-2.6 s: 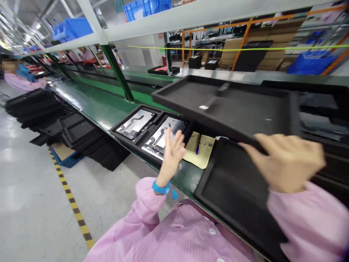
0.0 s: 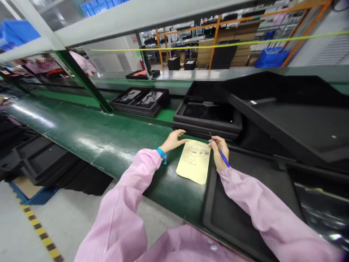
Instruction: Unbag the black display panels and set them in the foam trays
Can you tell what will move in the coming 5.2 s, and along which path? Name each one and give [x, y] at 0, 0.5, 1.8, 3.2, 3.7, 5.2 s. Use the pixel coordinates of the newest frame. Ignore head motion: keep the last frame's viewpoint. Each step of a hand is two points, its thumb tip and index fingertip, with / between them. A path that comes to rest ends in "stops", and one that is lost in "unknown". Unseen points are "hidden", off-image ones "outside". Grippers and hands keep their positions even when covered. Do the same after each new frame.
yellow paper sheet: [194, 162] [239, 149] [250, 176] [247, 176] [204, 151] [207, 163]
blue ballpoint pen: [220, 151] outside [284, 191] [273, 194] [262, 199] [192, 153]
left hand: [184, 133]/[183, 130] [207, 137]/[206, 138] [225, 160]/[226, 161] [225, 157]/[226, 156] [189, 136]/[190, 136] outside/[348, 226]
right hand: [213, 141]/[212, 139] outside [244, 180]/[259, 192] [236, 181]/[249, 192] [233, 172]/[231, 170] unknown

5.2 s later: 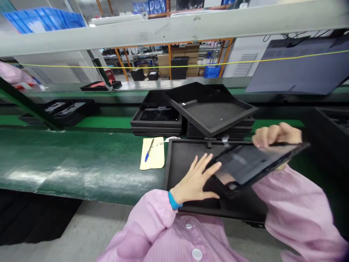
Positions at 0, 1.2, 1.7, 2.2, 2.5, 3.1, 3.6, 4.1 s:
black display panel with film: [256, 164] [231, 172] [222, 181] [217, 186] [213, 183] [213, 160] [201, 158] hidden
left hand: [221, 199]/[220, 163] [212, 198]/[193, 146] unknown

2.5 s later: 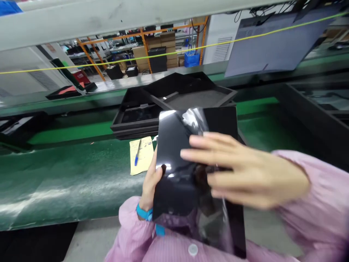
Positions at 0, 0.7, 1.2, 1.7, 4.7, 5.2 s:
black display panel with film: [199, 178] [196, 154] [187, 153] hidden hidden hidden
left hand: [162, 165]/[159, 144] [160, 148]/[164, 137] [145, 148]/[142, 131] unknown
right hand: [214, 184]/[216, 183] [204, 112]/[215, 123] [185, 116]/[193, 124] [208, 120]/[205, 107] unknown

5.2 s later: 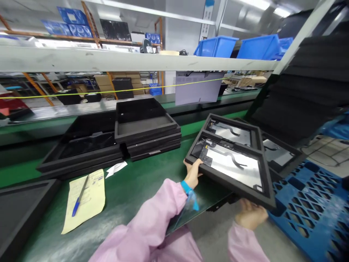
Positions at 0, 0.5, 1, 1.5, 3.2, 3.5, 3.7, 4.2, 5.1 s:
foam tray with silver-backed panels: [232, 156] [182, 187] [173, 178] stops
black display panel with film: [232, 164] [232, 164] [152, 195] [160, 189] hidden [168, 200] [158, 205] [134, 217] [124, 227]
left hand: [199, 160]/[191, 156] [124, 166]/[128, 170] [83, 188]/[90, 178] [70, 207]/[102, 195] unknown
right hand: [258, 192]/[256, 191] [186, 251]/[188, 216] [135, 169]/[137, 163] [111, 234]/[118, 229] unknown

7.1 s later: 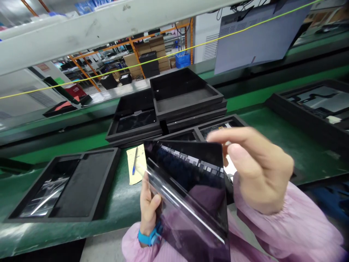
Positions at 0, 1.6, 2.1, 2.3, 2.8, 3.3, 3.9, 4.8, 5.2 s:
black display panel with film: [190, 200] [178, 177] [179, 171] [186, 167] [187, 171] [178, 164] [165, 170] [84, 182] [87, 186]
left hand: [157, 188]/[145, 168] [139, 151]/[141, 136] [149, 152]/[151, 138] [145, 147]/[150, 135] [134, 147]/[141, 133] [149, 149]/[156, 139] [143, 153]/[148, 147] [88, 182]/[87, 186] [104, 195]/[102, 197]
right hand: [226, 146]/[214, 147] [184, 120]/[192, 132] [183, 116]/[186, 125] [187, 117]/[186, 121] [193, 113]/[201, 118] [176, 128]/[178, 133] [171, 148]/[172, 147] [182, 183]/[174, 185] [180, 183]/[169, 189]

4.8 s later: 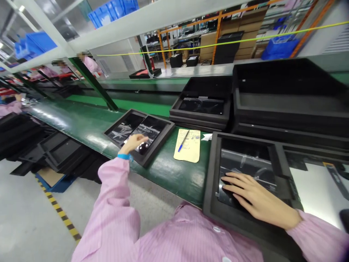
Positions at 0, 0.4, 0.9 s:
left hand: [148, 138]/[145, 140] [155, 154]/[152, 154] [155, 154]/[154, 145]
right hand: [236, 193]/[223, 188] [233, 192]/[216, 189] [229, 191]/[216, 189]

